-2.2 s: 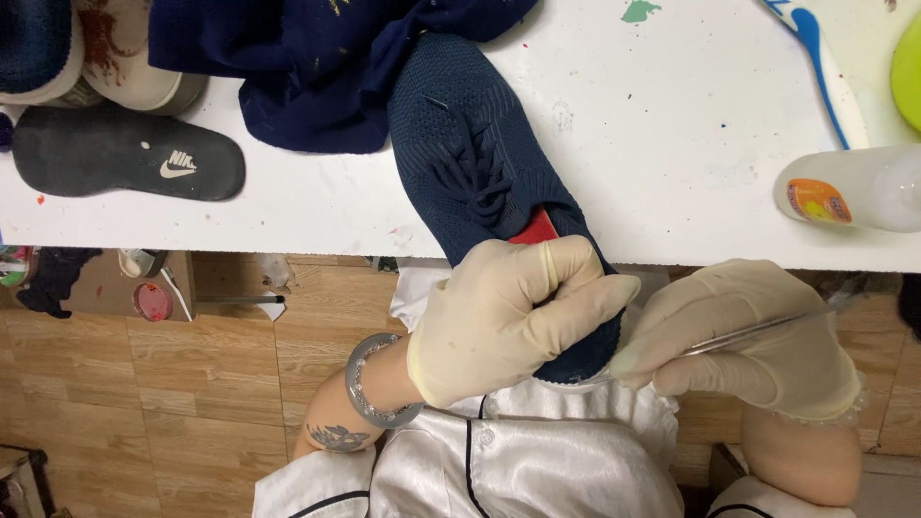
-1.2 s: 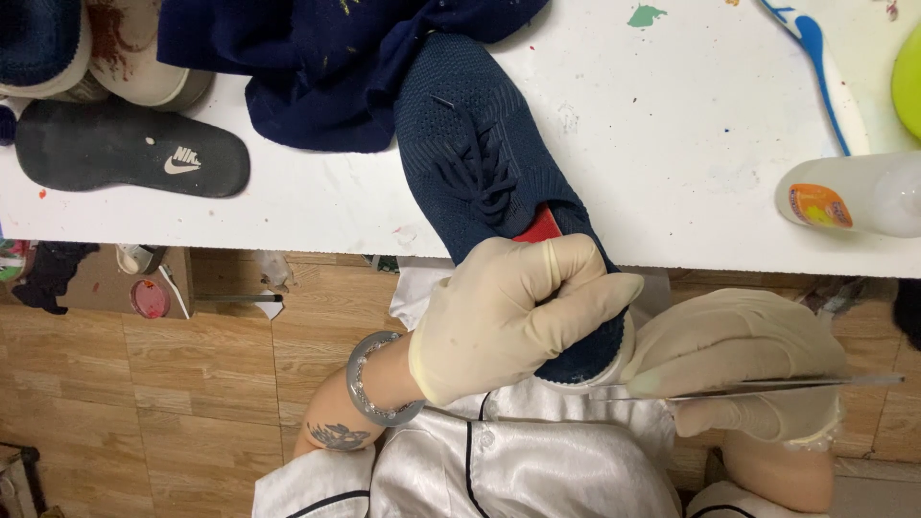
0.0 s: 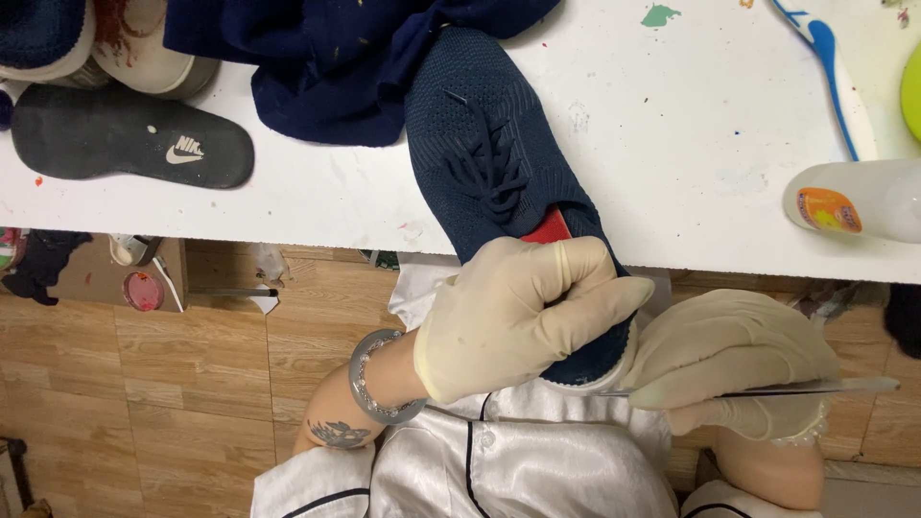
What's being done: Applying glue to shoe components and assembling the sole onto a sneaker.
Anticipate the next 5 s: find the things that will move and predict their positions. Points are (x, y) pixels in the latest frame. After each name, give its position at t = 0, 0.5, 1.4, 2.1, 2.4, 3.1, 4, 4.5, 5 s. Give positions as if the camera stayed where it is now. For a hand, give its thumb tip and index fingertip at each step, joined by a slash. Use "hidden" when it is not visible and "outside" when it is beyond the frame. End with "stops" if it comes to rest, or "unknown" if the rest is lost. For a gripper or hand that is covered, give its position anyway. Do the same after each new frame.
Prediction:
navy knit sneaker with white sole: (509, 201) (508, 203) (506, 203) (499, 209) (480, 235) (331, 229) (343, 233) (366, 193) (409, 210)
metal tweezers: (755, 390) (755, 386) (721, 368) (733, 382) (716, 250) (645, 86) stops
left hand: (634, 290)/(559, 315) (633, 289)/(558, 314) (626, 294)/(550, 324) (620, 301)/(548, 330) (518, 265)/(466, 312) (111, 153)/(213, 120) (294, 388)/(268, 217) (312, 340)/(299, 207) (340, 361)/(309, 262)
right hand: (745, 301)/(693, 328) (694, 413)/(654, 378) (700, 310)/(626, 340) (719, 401)/(656, 380) (674, 217)/(671, 198) (632, 149)/(671, 34) (370, 314)/(292, 288) (303, 351)/(287, 220) (305, 361)/(288, 288)

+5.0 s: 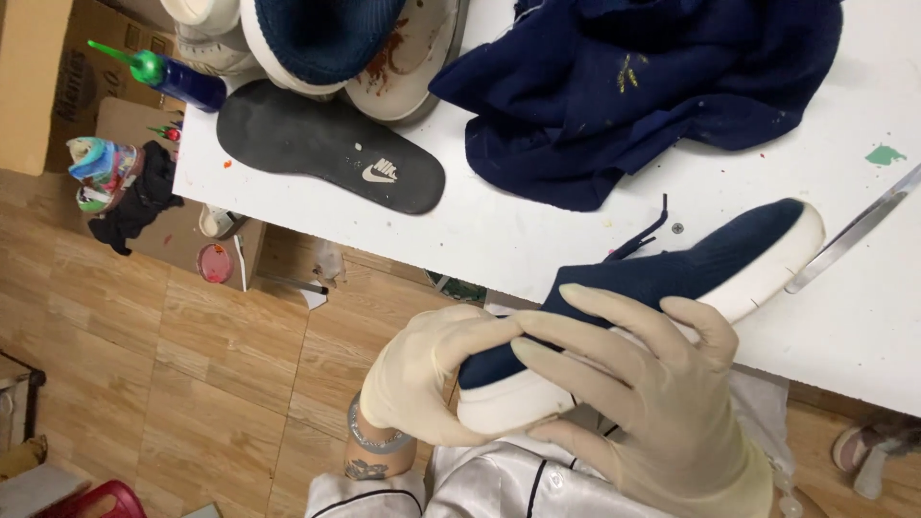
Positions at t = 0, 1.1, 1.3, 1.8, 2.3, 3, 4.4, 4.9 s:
navy knit sneaker with white sole: (648, 299) (666, 283) (656, 271) (719, 273) (697, 275) (669, 274) (750, 200) (733, 194)
left hand: (514, 415)/(525, 319) (560, 413)/(569, 276) (567, 399)/(552, 248) (520, 449)/(524, 268) (523, 429)/(527, 275) (551, 391)/(565, 283) (669, 356)/(679, 308) (690, 362)/(659, 294)
right hand: (528, 421)/(520, 345) (566, 412)/(569, 294) (562, 377)/(588, 267) (581, 420)/(662, 343) (572, 444)/(675, 334) (569, 414)/(679, 295) (674, 375)/(687, 344) (674, 380)/(674, 336)

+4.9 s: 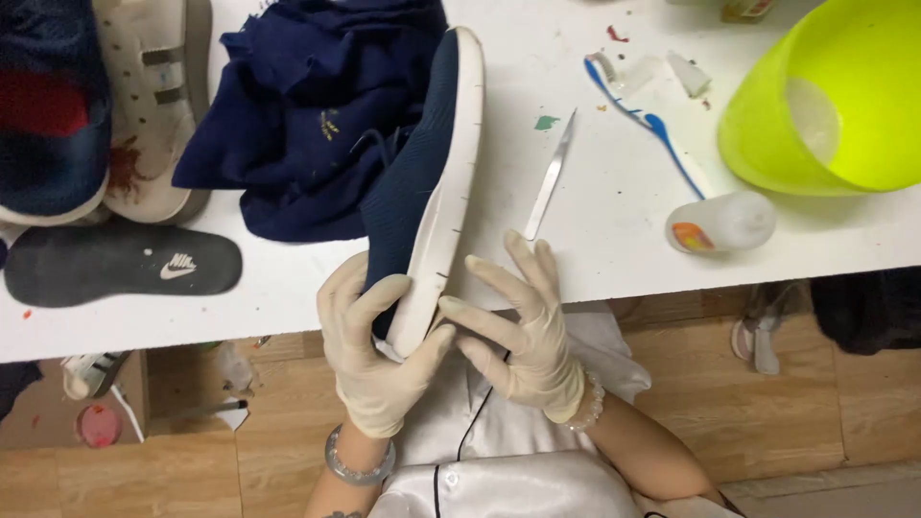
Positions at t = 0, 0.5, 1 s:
translucent glue bottle with orange label: (719, 224) (719, 224) (697, 238)
left hand: (452, 321)/(401, 279) (472, 338)/(401, 280) (463, 321)/(401, 290)
right hand: (463, 341)/(444, 306) (695, 269)/(819, 254) (659, 240)/(723, 205)

